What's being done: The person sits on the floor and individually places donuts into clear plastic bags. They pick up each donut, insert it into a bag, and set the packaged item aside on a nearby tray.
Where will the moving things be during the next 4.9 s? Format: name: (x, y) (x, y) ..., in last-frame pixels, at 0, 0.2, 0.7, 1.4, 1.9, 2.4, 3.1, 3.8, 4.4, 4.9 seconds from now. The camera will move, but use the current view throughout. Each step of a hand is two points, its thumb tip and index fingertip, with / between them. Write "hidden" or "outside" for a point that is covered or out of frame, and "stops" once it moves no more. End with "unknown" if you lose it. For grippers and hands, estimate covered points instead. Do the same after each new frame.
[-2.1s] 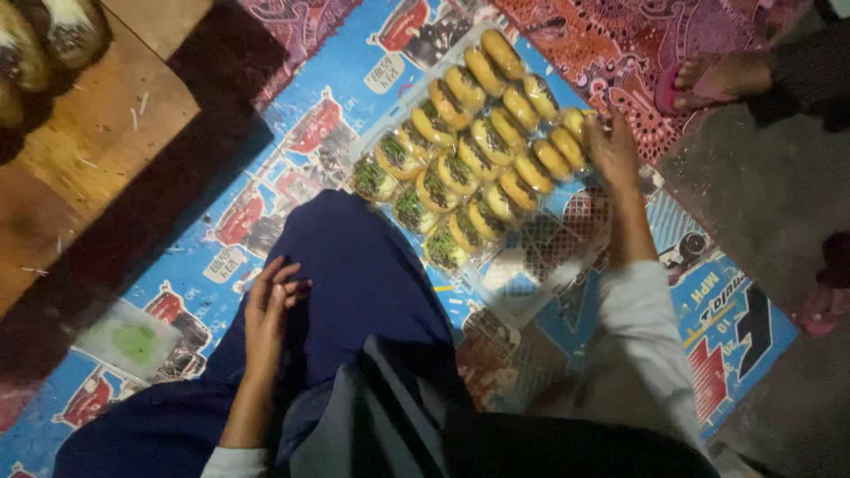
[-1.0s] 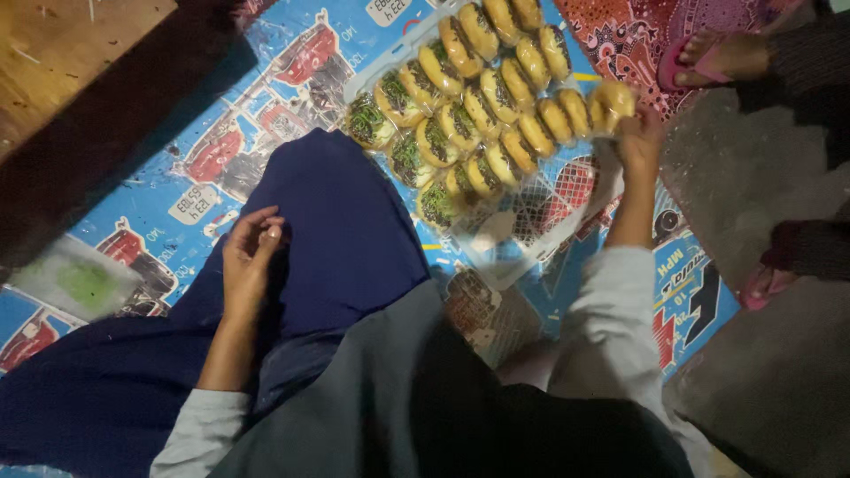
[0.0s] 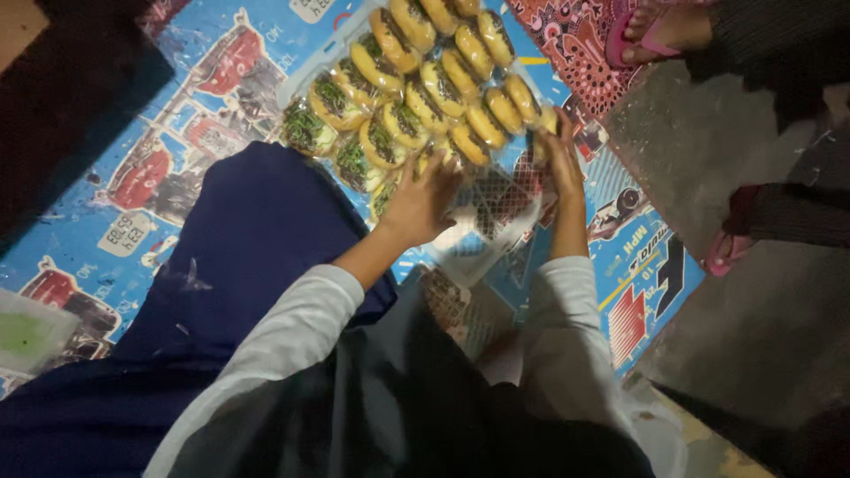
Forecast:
wrapped donut: (545, 130) (547, 129) (540, 209) (450, 220) (450, 220) (450, 220) hidden hidden hidden hidden
clear plastic bag with green logo: (27, 333) (27, 333) (27, 333) (27, 333) (27, 333) (57, 277) outside outside outside outside
left hand: (452, 225)/(459, 176) (466, 213)/(468, 170) (438, 178)/(443, 150) (292, 286)/(273, 239) (85, 300)/(79, 299) (14, 245)/(5, 252) outside outside outside outside
right hand: (541, 131)/(556, 107) (525, 153)/(553, 108) (544, 217)/(563, 202) (490, 186)/(497, 182) (564, 97)/(565, 67) (98, 235)/(93, 211) outside outside outside outside

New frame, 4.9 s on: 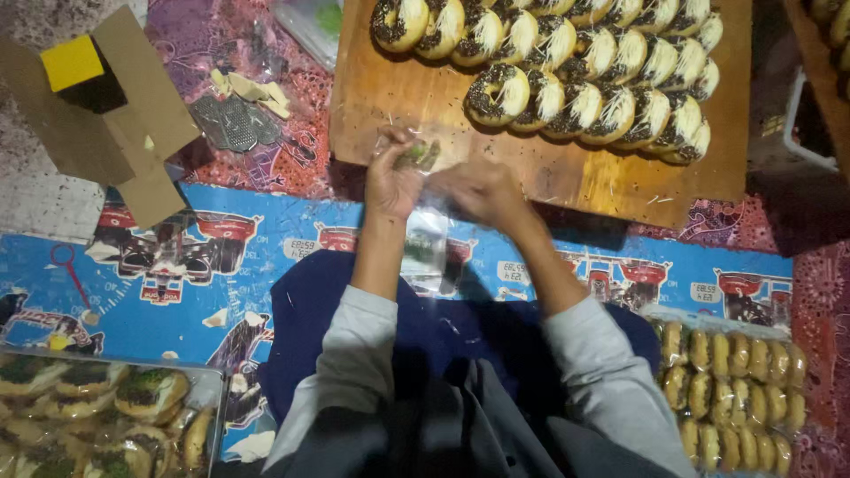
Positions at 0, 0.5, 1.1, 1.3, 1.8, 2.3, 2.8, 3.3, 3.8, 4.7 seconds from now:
clear plastic bag with green logo: (420, 159) (387, 143) (424, 163) (432, 184) (358, 286) (326, 356) (334, 353) (330, 335) (357, 328) (479, 260)
chocolate and cheese topped donut: (497, 94) (501, 111) (425, 156) (435, 170) (359, 276) (335, 352) (341, 350) (333, 332) (359, 327) (479, 260)
left hand: (401, 140)/(397, 129) (345, 139)/(374, 118) (414, 175)/(426, 147) (453, 223)/(408, 201) (370, 291)/(372, 276) (322, 308)/(326, 300) (338, 309)/(346, 295) (321, 310)/(330, 298) (318, 310)/(344, 303) (424, 223)/(428, 199)
right hand: (438, 186)/(427, 174) (496, 144)/(528, 86) (428, 199)/(458, 147) (433, 198)/(466, 153) (382, 284)/(379, 257) (339, 326)/(329, 313) (347, 315)/(325, 295) (409, 283)/(407, 268) (386, 290)/(371, 288) (501, 242)/(499, 242)

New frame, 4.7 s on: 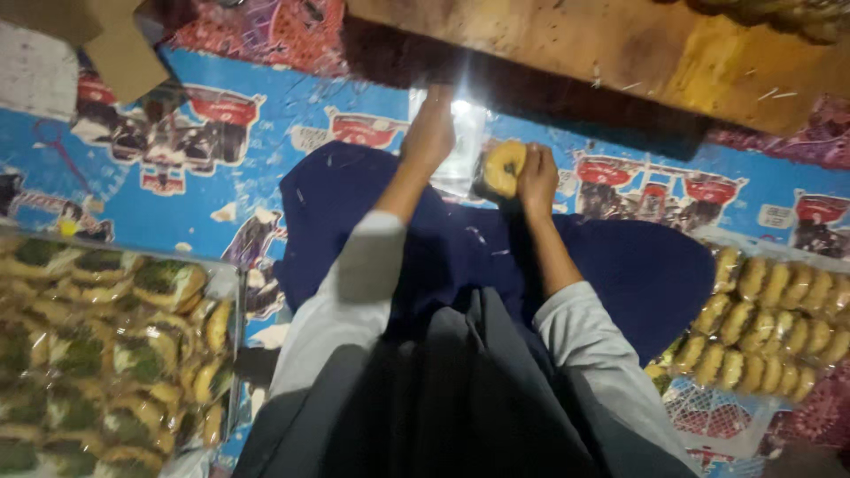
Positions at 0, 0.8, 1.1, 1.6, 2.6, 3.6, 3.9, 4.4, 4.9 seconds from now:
clear plastic bag with green logo: (505, 169) (513, 193) stops
chocolate and cheese topped donut: (505, 169) (513, 193) stops
clear plastic bag with green logo: (456, 143) (436, 133) (426, 137) (462, 103) (426, 34) (363, 202) (333, 262) (335, 245) (328, 244)
chocolate and cheese topped donut: outside outside outside outside (501, 65) (357, 203) (336, 259) (339, 247) (329, 244)
left hand: (443, 117)/(450, 86) (412, 119)/(414, 93) (402, 121)/(366, 72) (447, 140)/(424, 91) (363, 20)/outside (332, 202)/(332, 193) (322, 211)/(327, 202) (324, 219)/(331, 208) (313, 223)/(319, 210)
right hand: (532, 147)/(529, 146) (457, 106)/(460, 106) (427, 116)/(426, 107) (454, 116)/(473, 54) (479, 120)/(526, 32) (376, 201)/(384, 175) (346, 227)/(345, 214) (388, 177)/(380, 154) (413, 193)/(407, 168)

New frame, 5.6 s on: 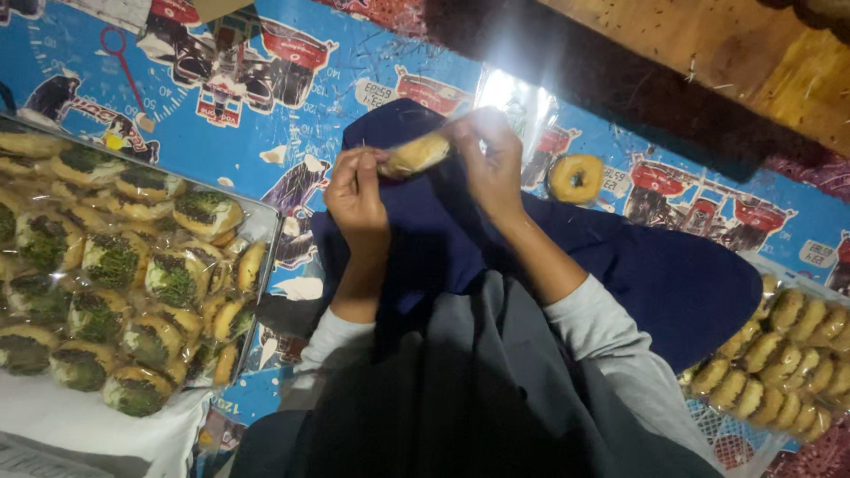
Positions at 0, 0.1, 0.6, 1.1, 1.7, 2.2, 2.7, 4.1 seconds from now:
clear plastic bag with green logo: (418, 151) (412, 141) (461, 159) (565, 167) (580, 158) stops
chocolate and cheese topped donut: (417, 154) (410, 141) (462, 159) (565, 167) (580, 158) stops
clear plastic bag with green logo: (514, 113) (514, 113) (514, 113) (510, 116) (520, 98) (551, 69) (515, 21) (451, 63)
chocolate and cheese topped donut: outside outside outside outside outside outside outside (449, 60)
left hand: (370, 163)/(382, 169) (373, 165)/(379, 177) (439, 172)/(438, 176) (502, 83)/(506, 79) (494, 63)/(489, 30) (526, 67)/(510, 8) outside (486, 150)/(484, 108)
right hand: (459, 129)/(450, 134) (467, 134)/(464, 145) (505, 150)/(513, 137) (585, 149)/(619, 131) (535, 97)/(550, 69) (510, 103)/(541, 38) outside (477, 105)/(491, 38)

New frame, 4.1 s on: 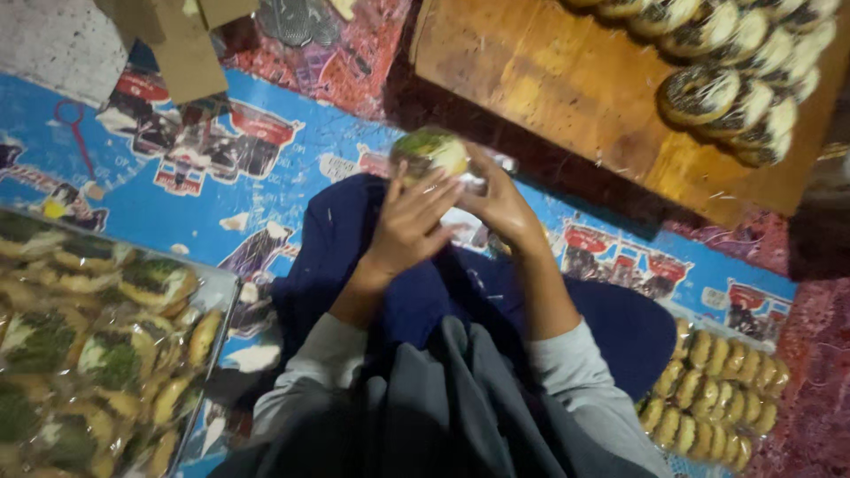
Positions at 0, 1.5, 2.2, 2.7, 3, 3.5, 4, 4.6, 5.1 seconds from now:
chocolate and cheese topped donut: hidden hidden hidden hidden hidden hidden (527, 227) (526, 239) (608, 305)
chocolate and cheese topped donut: (535, 231) (535, 231) (535, 231) (535, 231) (535, 231) (557, 239) (530, 227) (526, 245) (620, 320)
clear plastic bag with green logo: (436, 159) (412, 237) (393, 243) (388, 233) (412, 234) (519, 229) (501, 222) (478, 240) (580, 322)
chocolate and cheese topped donut: (430, 155) (403, 244) (395, 240) (391, 232) (418, 233) (525, 228) (506, 222) (485, 242) (588, 325)
left hand: (460, 224)/(458, 192) (374, 243)/(380, 234) (357, 224)/(369, 226) (365, 247)/(361, 260) (387, 248)/(382, 258) (523, 218)/(501, 209) (490, 214)/(491, 215) (471, 231)/(491, 213) (594, 323)/(583, 276)
right hand: (450, 189)/(458, 139) (448, 192)/(446, 175) (426, 212)/(418, 216) (419, 239)/(424, 243) (454, 252)/(460, 236) (539, 221)/(546, 228) (539, 223)/(535, 219) (572, 247)/(591, 215) (586, 341)/(619, 298)

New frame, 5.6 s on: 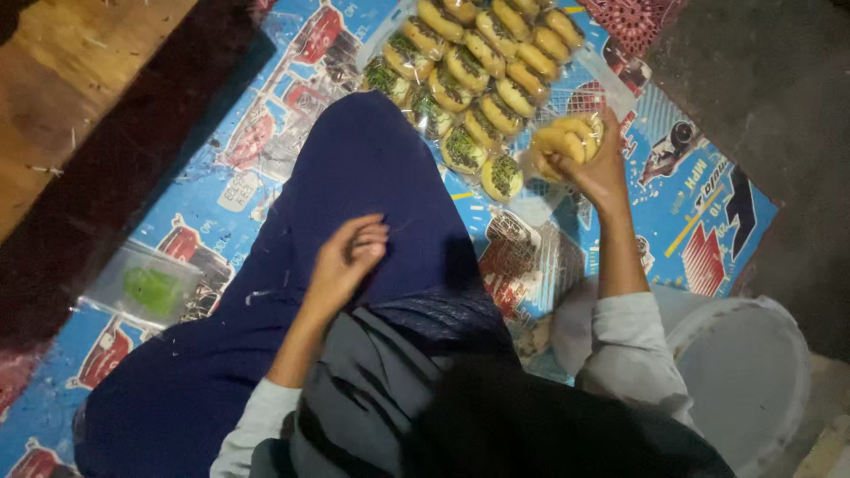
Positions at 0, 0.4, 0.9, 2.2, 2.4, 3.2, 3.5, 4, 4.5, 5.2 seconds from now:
chocolate and cheese topped donut: (588, 131) (539, 135) (547, 145) (547, 145) (547, 145) hidden hidden hidden hidden hidden
chocolate and cheese topped donut: (572, 139) (527, 151) (533, 160) (533, 160) (533, 160) hidden hidden hidden hidden hidden
clear plastic bag with green logo: (554, 150) (512, 166) (519, 175) (519, 175) (519, 175) hidden hidden hidden hidden hidden
chocolate and cheese topped donut: (554, 150) (512, 166) (519, 175) (519, 175) (519, 175) hidden hidden hidden hidden hidden
clear plastic bag with green logo: (146, 288) (146, 288) (146, 288) (80, 325) outside (29, 185) outside outside outside outside
left hand: (380, 247)/(378, 218) (300, 338)/(286, 329) (229, 314)/(224, 307) (41, 331)/(19, 333) (69, 323)/(60, 328) outside outside outside outside (68, 269)/(42, 272)
right hand: (547, 158)/(595, 105) (540, 135)/(576, 105) (534, 122)/(536, 117) (28, 343)/outside (37, 309)/outside outside outside (24, 41)/outside outside outside

